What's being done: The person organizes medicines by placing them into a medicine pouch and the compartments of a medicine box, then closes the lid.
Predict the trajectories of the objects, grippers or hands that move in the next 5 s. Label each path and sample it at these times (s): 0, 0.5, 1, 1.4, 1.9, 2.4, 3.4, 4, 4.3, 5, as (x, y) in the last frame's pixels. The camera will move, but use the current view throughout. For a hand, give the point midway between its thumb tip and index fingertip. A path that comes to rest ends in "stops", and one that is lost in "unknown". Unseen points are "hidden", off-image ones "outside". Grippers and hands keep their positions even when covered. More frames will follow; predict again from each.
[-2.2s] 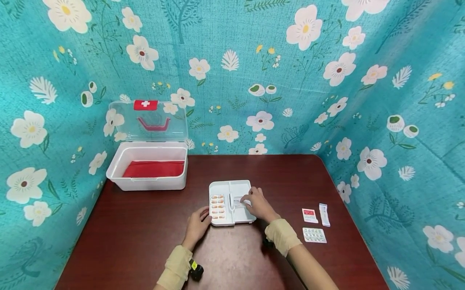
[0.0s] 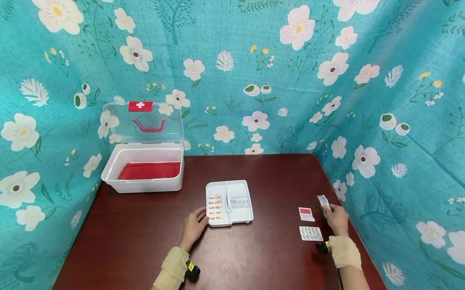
long white medicine sachet: (325, 205) (292, 192) (257, 197) (241, 200) stops
red and white medicine packet: (307, 213) (307, 213) (307, 213) (307, 213) (307, 213) (307, 213) (305, 212) (300, 207) (283, 203) (256, 204)
right hand: (330, 208) (297, 192) (261, 197) (246, 198) (240, 200) (263, 188) (311, 213) (306, 206) (288, 200) (260, 202)

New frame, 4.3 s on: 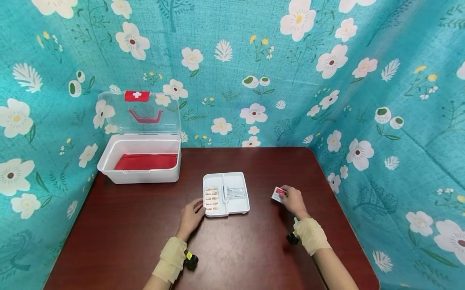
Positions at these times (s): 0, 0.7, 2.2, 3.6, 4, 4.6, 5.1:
red and white medicine packet: (279, 195) (253, 196) (239, 205) stops
silver pill blister pack: (306, 223) (306, 223) (306, 223) (305, 223) (301, 213) (266, 189) (244, 180)
right hand: (285, 193) (257, 194) (247, 202) (314, 224) (305, 213) (271, 187) (249, 176)

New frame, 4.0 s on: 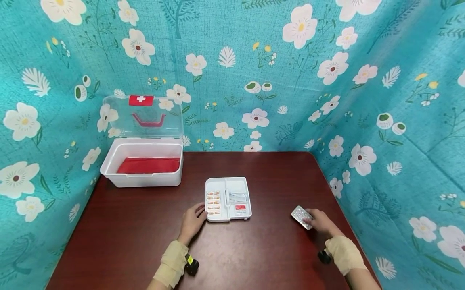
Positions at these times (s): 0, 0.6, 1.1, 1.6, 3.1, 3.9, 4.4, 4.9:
silver pill blister pack: (303, 217) (268, 193) (246, 184) (236, 182) (235, 184) (235, 185) (240, 183) (251, 180)
white compartment tray: (228, 199) (228, 199) (228, 199) (228, 199) (228, 199) (226, 201) (233, 200) (244, 196)
medicine box with clear hinged lid: (143, 163) (143, 163) (143, 163) (143, 163) (143, 163) (143, 163) (150, 169) (157, 174)
left hand: (209, 208) (209, 208) (209, 208) (210, 208) (209, 208) (125, 165) unknown
right hand: (307, 217) (273, 191) (251, 180) (240, 179) (243, 186) (232, 199) (238, 195) (249, 193)

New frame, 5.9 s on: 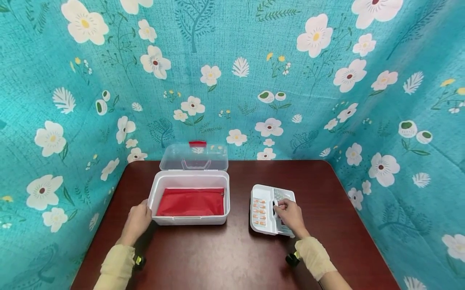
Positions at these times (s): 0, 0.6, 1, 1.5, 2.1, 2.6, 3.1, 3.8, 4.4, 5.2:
red and white medicine packet: hidden hidden (299, 215) hidden hidden hidden hidden hidden hidden (230, 220)
silver pill blister pack: (283, 195) (299, 191) (296, 185) (273, 179) (242, 180) (228, 183) (226, 183) (227, 182) (226, 189) (226, 189)
white compartment tray: (274, 210) (289, 207) (286, 201) (264, 196) (233, 199) (217, 202) (214, 202) (214, 202) (214, 205) (215, 207)
medicine box with clear hinged lid: (190, 198) (207, 204) (222, 209) (229, 209) stops
left hand: (151, 205) (170, 216) (186, 215) (192, 213) (192, 212) (192, 212) (191, 212) (191, 212) (191, 212) (188, 181)
right hand: (280, 207) (296, 202) (293, 196) (270, 191) (237, 193) (221, 196) (218, 196) (218, 195) (217, 200) (258, 171)

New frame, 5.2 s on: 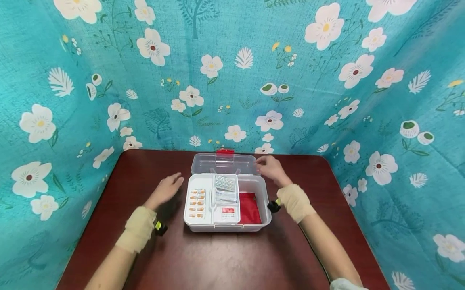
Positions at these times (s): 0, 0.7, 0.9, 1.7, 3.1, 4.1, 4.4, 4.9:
left hand: (186, 175) (201, 168) (200, 158) (193, 147) (195, 189) (195, 199) (194, 202) (199, 204)
right hand: (258, 166) (260, 167) (262, 158) (269, 147) (274, 206) (250, 230) (249, 235) (275, 222)

